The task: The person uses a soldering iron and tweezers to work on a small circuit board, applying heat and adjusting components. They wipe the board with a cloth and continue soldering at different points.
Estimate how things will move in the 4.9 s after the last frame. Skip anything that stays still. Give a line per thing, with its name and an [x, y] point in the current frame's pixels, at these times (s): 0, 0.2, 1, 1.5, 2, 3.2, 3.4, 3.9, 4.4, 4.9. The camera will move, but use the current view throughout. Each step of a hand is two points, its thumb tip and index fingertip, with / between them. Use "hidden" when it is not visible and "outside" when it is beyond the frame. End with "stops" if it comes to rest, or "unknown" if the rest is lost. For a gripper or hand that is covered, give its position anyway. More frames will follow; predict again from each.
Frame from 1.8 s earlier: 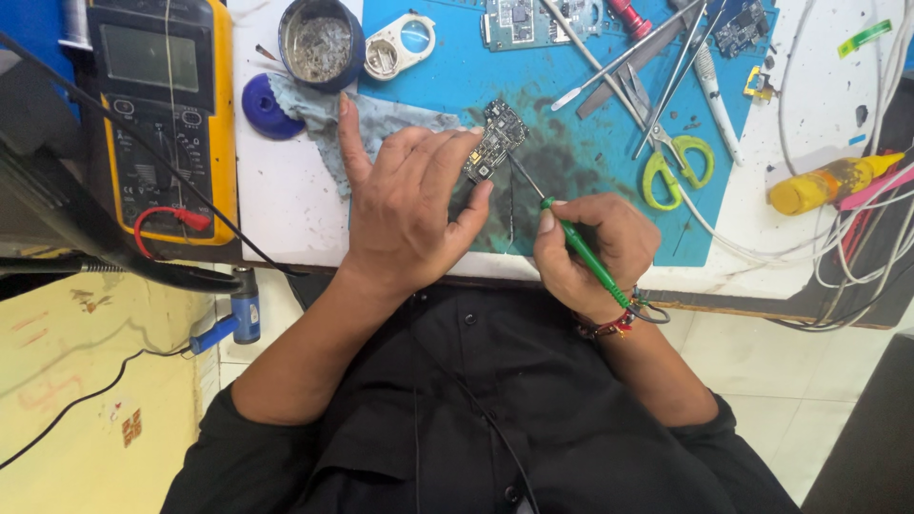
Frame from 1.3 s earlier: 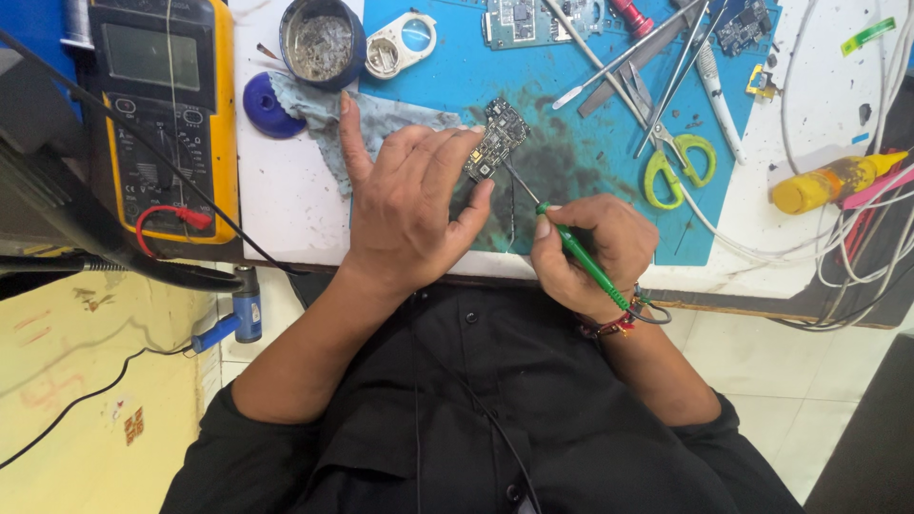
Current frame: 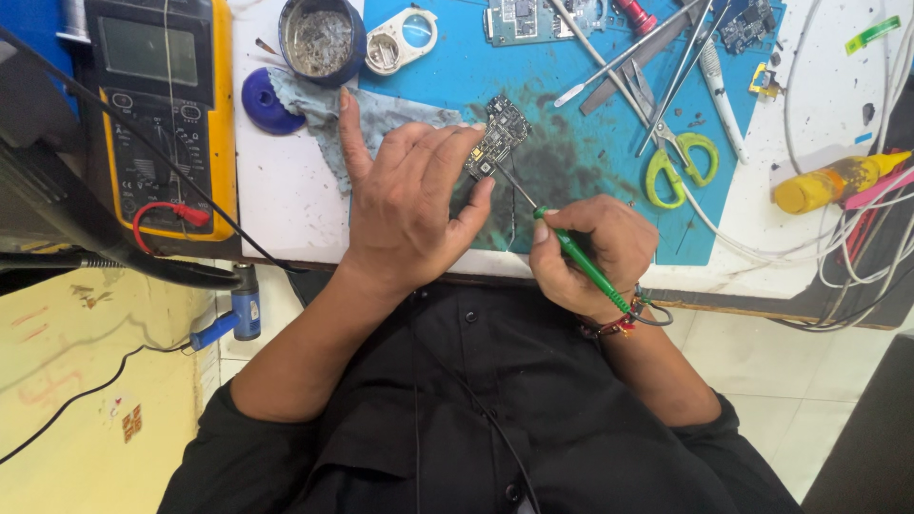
left hand: [489, 181]/[476, 126] [488, 181]/[475, 126] [488, 181]/[474, 126] [488, 181]/[474, 126] [488, 181]/[474, 126] [477, 177]/[470, 167] stops

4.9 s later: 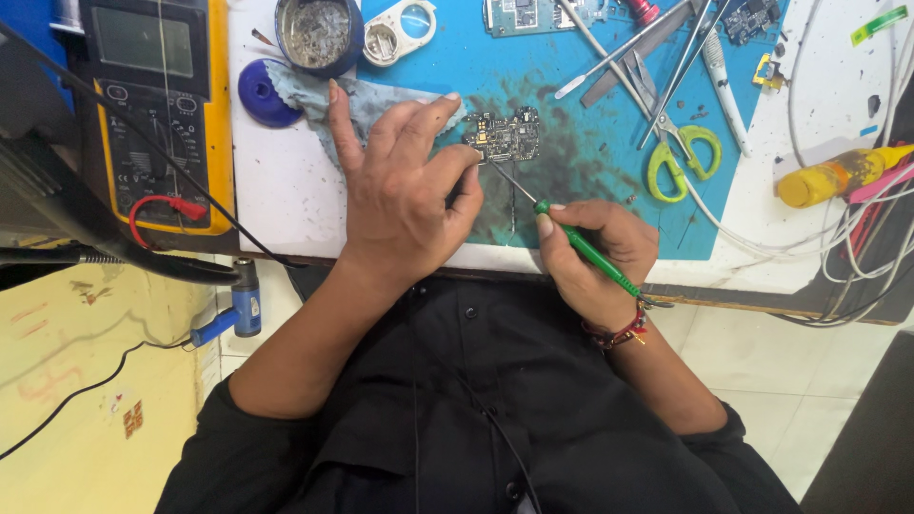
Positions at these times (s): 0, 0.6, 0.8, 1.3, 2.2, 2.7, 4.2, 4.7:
green-handled soldering iron: [571, 236] [572, 237] [573, 238] [574, 238] [574, 247] [556, 251] stops
left hand: [474, 168]/[465, 165] [474, 169]/[465, 164] [473, 170]/[465, 165] [475, 168]/[466, 166] [479, 169]/[472, 140] [478, 168]/[475, 151] stops
right hand: [547, 221]/[557, 214] [549, 223]/[559, 215] [549, 221]/[558, 214] [549, 221]/[556, 214] [554, 228]/[569, 221] [535, 231]/[547, 226] stops

